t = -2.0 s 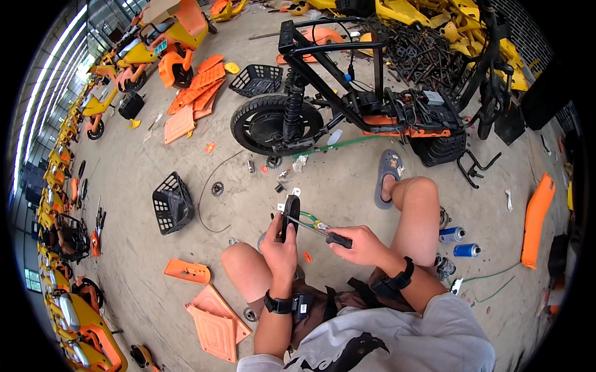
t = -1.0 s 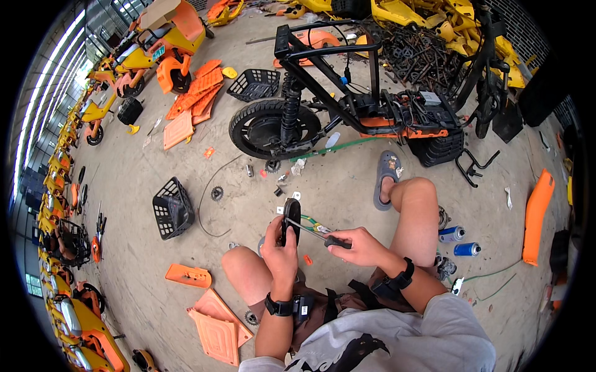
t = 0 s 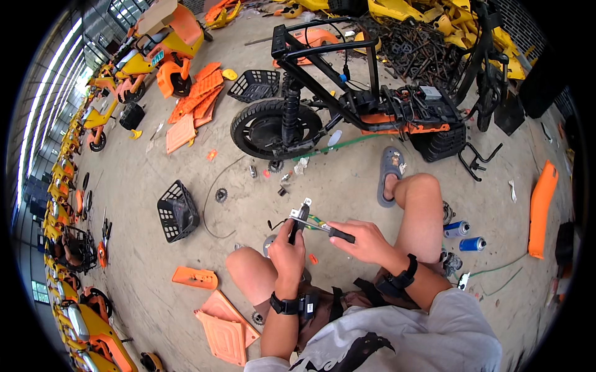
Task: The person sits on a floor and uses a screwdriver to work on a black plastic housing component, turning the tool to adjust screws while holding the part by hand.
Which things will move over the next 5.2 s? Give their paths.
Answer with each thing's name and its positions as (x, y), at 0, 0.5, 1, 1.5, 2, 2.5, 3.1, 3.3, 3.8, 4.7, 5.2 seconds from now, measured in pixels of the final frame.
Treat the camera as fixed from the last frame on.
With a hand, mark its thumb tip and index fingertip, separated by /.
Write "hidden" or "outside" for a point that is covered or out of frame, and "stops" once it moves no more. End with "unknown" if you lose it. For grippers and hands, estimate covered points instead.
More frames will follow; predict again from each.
black oval plastic housing with cable: (299, 222) (281, 224) (268, 232) (268, 239) (272, 236) (302, 227) (309, 234) (304, 238) (295, 227) stops
screwdriver with black and red handle: (330, 231) (352, 203) (346, 230) (349, 263) (341, 253) (352, 175) (340, 206) (333, 211) (333, 216) (337, 202) (331, 211)
left hand: (296, 233)/(290, 221) (273, 228)/(262, 220) (258, 235)/(261, 222) (257, 241)/(256, 230) (268, 238)/(259, 229) (297, 228)/(290, 217) (294, 229)/(277, 216) (277, 226)/(269, 220) (285, 221)/(282, 212) (303, 229)/(295, 215) (308, 232)/(297, 217)
right hand: (336, 241)/(331, 224) (351, 215)/(349, 208) (344, 238)/(350, 240) (343, 266)/(352, 267) (337, 259)/(341, 261) (343, 188)/(343, 191) (330, 218)/(330, 219) (325, 223)/(325, 224) (321, 221)/(321, 223) (323, 217)/(321, 215) (320, 227)/(319, 224)

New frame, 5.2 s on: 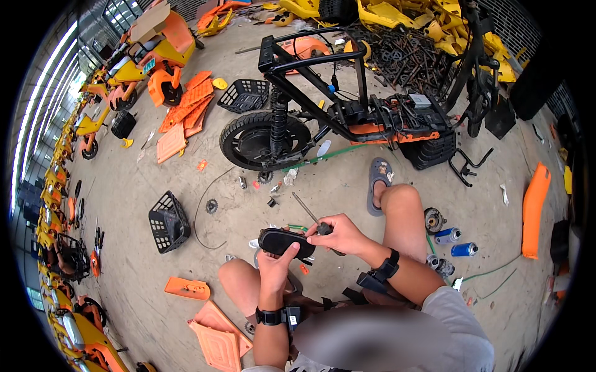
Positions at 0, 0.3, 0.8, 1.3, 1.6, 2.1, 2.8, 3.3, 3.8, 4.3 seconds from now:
black oval plastic housing with cable: (286, 243) (287, 244) (287, 246) (290, 246) (290, 247) (285, 245) (254, 242) (250, 244) stops
screwdriver with black and red handle: (319, 224) (319, 225) (320, 222) (321, 224) (322, 225) (320, 223) (306, 230) (304, 237) (303, 237) (304, 229)
left hand: (296, 245)/(286, 230) (297, 245)/(287, 230) (299, 248)/(289, 233) (301, 250)/(292, 235) (302, 250)/(293, 236) (294, 246)/(284, 231) (261, 239)/(249, 232) stops
right hand: (308, 240)/(308, 236) (308, 240)/(308, 237) (309, 241)/(311, 237) (310, 239)/(309, 237) (310, 240)/(308, 238) (307, 242)/(307, 236) (312, 243)/(308, 224) (314, 247)/(305, 230) (315, 247)/(305, 230) (321, 232)/(317, 214)

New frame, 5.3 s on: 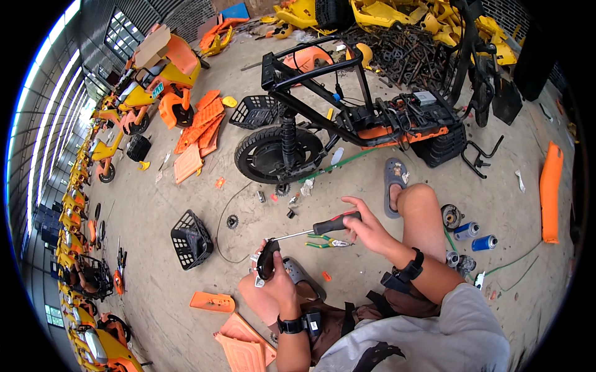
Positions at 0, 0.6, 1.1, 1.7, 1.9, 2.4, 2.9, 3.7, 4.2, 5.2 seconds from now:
right hand: (344, 217)/(343, 199) (347, 224)/(341, 201) (342, 221)/(341, 200) (342, 224)/(340, 204) (341, 223)/(339, 205) (339, 223)/(338, 204) (339, 228)/(338, 209) (343, 222)/(342, 205) (341, 228)/(340, 212) (337, 246)/(333, 230)

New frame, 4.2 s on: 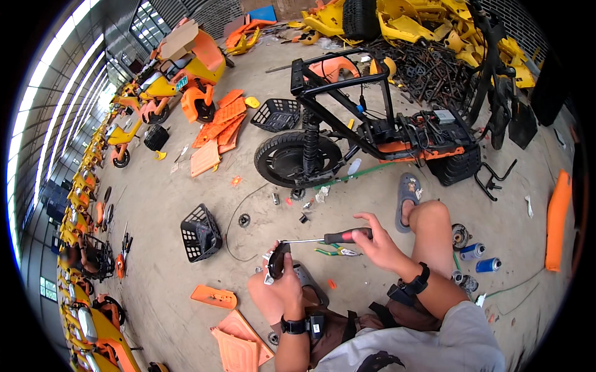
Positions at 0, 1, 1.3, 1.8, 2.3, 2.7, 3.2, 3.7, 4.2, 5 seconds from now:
black oval plastic housing with cable: (277, 260) (277, 260) (278, 259) (293, 249) (294, 252) (294, 250) (290, 255) (293, 254) (303, 255) (322, 221)
screwdriver with black and red handle: (326, 239) (325, 244) (327, 246) (340, 241) (339, 244) (341, 243) (340, 247) (337, 230) (328, 233) (355, 208)
left hand: (288, 255)/(275, 245) (288, 255)/(277, 247) (289, 255)/(279, 246) (302, 250)/(295, 242) (304, 249)/(297, 239) (304, 248)/(297, 241) (300, 253)/(294, 243) (291, 251)/(288, 243) (295, 249)/(299, 246) (321, 257)/(326, 251)
right hand: (355, 235)/(355, 220) (349, 253)/(347, 237) (348, 251)/(347, 239) (355, 251)/(356, 236) (353, 247)/(353, 247) (351, 249)/(351, 239) (351, 246)/(349, 249) (342, 243)/(339, 237) (325, 251)/(327, 242) (348, 226)/(349, 223)

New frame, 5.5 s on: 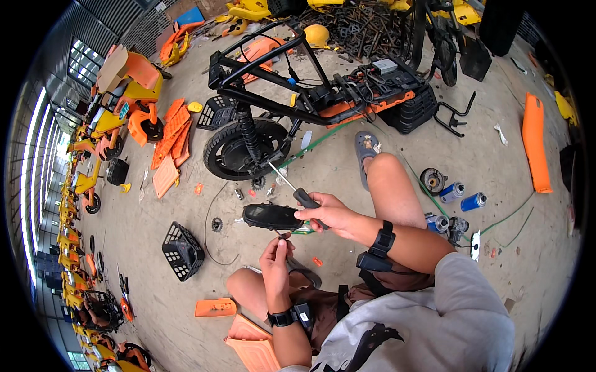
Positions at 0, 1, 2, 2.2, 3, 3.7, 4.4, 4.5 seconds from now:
black oval plastic housing with cable: (274, 218) (275, 227) (274, 232) (266, 237) (289, 238) (287, 242) stops
screwdriver with black and red handle: (297, 193) (291, 203) (287, 212) (292, 202) (344, 217) (342, 217) (337, 218) (337, 219)
left hand: (281, 240)/(288, 235) (276, 241)/(282, 251) (281, 242)/(274, 231) (269, 241)/(264, 231) (297, 237)/(290, 229) (299, 239)/(281, 219) stops
right hand: (297, 215)/(300, 209) (297, 228)/(297, 215) (299, 230)/(294, 215) (302, 219)/(299, 209) (377, 203)/(368, 200) (378, 194)/(367, 198) (374, 197)/(363, 201) (374, 198)/(363, 202)

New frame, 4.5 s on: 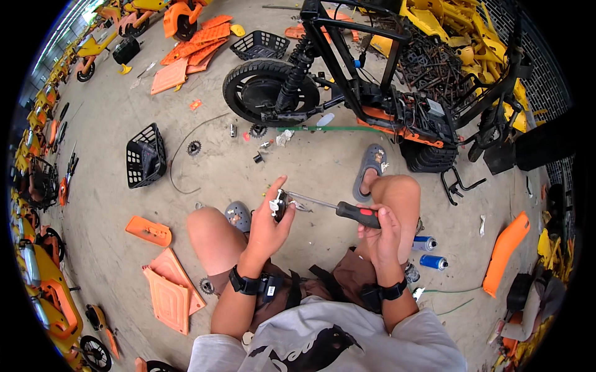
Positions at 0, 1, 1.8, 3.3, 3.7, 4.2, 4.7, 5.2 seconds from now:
right hand: (383, 209)/(371, 207) (370, 209)/(357, 208) (358, 216)/(358, 202) (364, 212)/(362, 200) (362, 213)/(361, 200) (362, 212)/(362, 199) stops

